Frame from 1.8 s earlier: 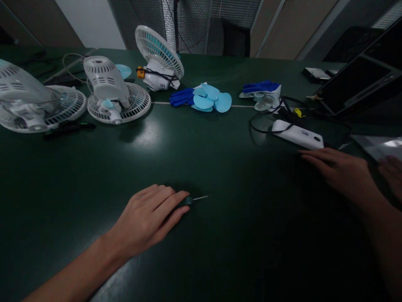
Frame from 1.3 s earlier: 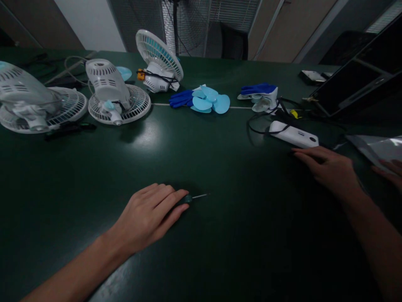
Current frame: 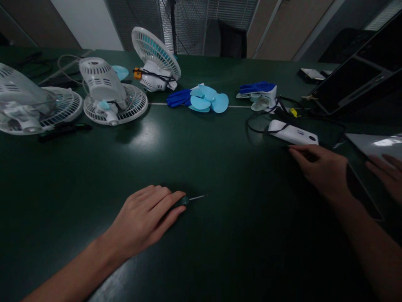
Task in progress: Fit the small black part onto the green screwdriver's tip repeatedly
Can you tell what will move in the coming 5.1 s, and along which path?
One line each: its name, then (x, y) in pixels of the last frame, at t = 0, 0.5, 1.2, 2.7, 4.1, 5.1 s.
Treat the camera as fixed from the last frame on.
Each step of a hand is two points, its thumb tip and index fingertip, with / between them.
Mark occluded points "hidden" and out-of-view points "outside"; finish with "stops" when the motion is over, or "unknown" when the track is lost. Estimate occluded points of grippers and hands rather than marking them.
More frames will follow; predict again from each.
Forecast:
green-handled screwdriver: (185, 200) (185, 200) (185, 200) (185, 201) (190, 209) (190, 207)
small black plastic part: (287, 149) (287, 149) (287, 149) (282, 145) (212, 204) (214, 207)
left hand: (178, 209)/(185, 195) (178, 209)/(183, 195) (178, 209)/(184, 195) (177, 210)/(184, 196) (183, 216)/(194, 203) (182, 213)/(192, 199)
right hand: (292, 152)/(292, 148) (291, 151)/(292, 147) (291, 152)/(286, 145) (286, 152)/(286, 143) (223, 211)/(209, 188) (224, 215)/(208, 190)

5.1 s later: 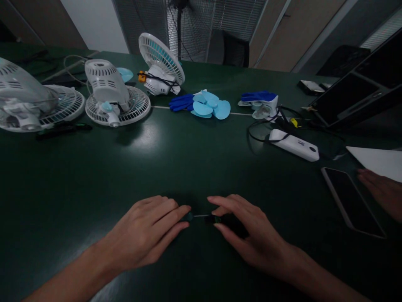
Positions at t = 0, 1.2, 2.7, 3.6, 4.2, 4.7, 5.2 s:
small black plastic part: (214, 219) (222, 200) (285, 158) (285, 158) (285, 158) (285, 157) (231, 193)
right hand: (223, 226)/(208, 199) (229, 210)/(216, 190) (301, 169)/(306, 167) (289, 159)/(289, 152) (289, 159)/(291, 153) (288, 159)/(290, 153) (242, 198)/(234, 185)

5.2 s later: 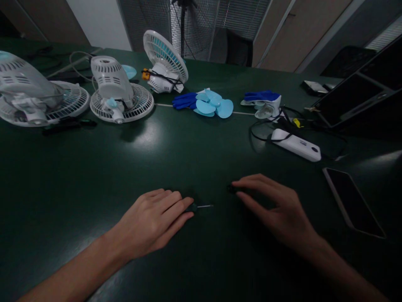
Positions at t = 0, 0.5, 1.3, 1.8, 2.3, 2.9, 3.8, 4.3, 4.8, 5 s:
small black plastic part: (234, 190) (216, 214) (217, 215) (284, 159) (280, 159) stops
right hand: (244, 195)/(236, 183) (223, 221)/(213, 206) (224, 220)/(218, 211) (281, 162)/(284, 156) (296, 172)/(296, 168) (303, 153)/(305, 149) (286, 161)/(287, 154) stops

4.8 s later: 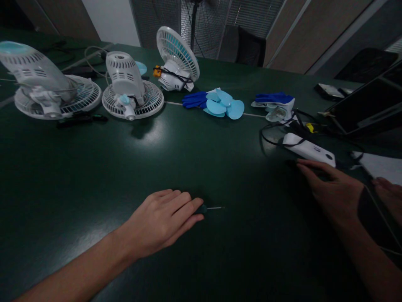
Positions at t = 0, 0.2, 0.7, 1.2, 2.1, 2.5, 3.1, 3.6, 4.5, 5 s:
green-handled screwdriver: (203, 209) (203, 209) (202, 208) (202, 209) (202, 214) (201, 214) (204, 212) (203, 211) (198, 200) (198, 199)
small black plastic part: (292, 164) (292, 164) (292, 164) (292, 164) (225, 216) (226, 216) (223, 217) (244, 187) (290, 166) (290, 166)
left hand: (196, 218)/(204, 202) (197, 218)/(204, 202) (198, 217)/(204, 203) (197, 218)/(204, 202) (197, 221)/(204, 209) (196, 221)/(203, 210) (198, 220)/(206, 205) (197, 220)/(205, 205) (193, 210)/(198, 195) (193, 209)/(199, 192)
right hand: (302, 167)/(301, 161) (300, 167)/(299, 161) (298, 168)/(300, 161) (299, 167)/(300, 161) (230, 221)/(221, 212) (230, 220)/(222, 212) (229, 222)/(221, 214) (246, 195)/(241, 184) (306, 188)/(313, 183) unknown

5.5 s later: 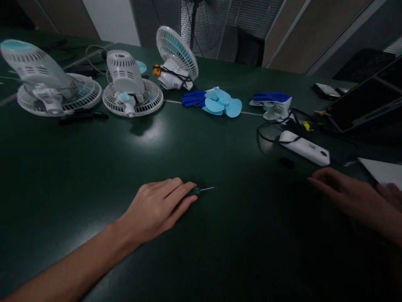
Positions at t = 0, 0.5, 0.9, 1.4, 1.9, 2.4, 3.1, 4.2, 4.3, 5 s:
green-handled screwdriver: (196, 191) (196, 192) (197, 194) (198, 194) (199, 195) (199, 197) (196, 205) (200, 203) stops
small black plastic part: (287, 163) (287, 163) (287, 163) (287, 163) (287, 163) (262, 170) (218, 209) (288, 160) (296, 160) (300, 161)
left hand: (191, 201)/(196, 187) (191, 202)/(196, 188) (192, 204)/(197, 189) (194, 203)/(199, 189) (193, 205)/(198, 190) (194, 206)/(200, 192) (191, 210)/(198, 202) (194, 210)/(201, 196) stops
right hand: (309, 179)/(319, 180) (307, 166)/(311, 157) (288, 164)/(289, 158) (290, 164)/(292, 158) (289, 164)/(290, 158) (268, 178)/(264, 166) (226, 215)/(219, 203) (288, 166)/(290, 158) (294, 164)/(298, 158) (316, 180)/(319, 180)

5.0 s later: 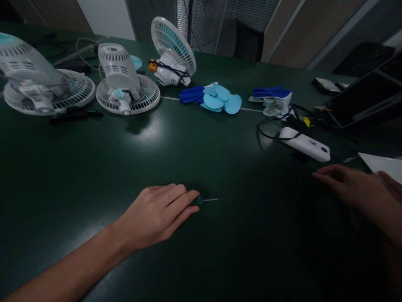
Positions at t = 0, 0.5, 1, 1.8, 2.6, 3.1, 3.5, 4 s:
small black plastic part: (300, 157) (300, 157) (300, 157) (300, 157) (237, 187) (221, 208) stops
right hand: (316, 176)/(318, 175) (323, 171)/(327, 169) (305, 156)/(306, 148) (303, 160)/(306, 153) (245, 193)/(243, 174) (227, 214)/(220, 203) (227, 214)/(219, 202) (230, 217)/(222, 198)

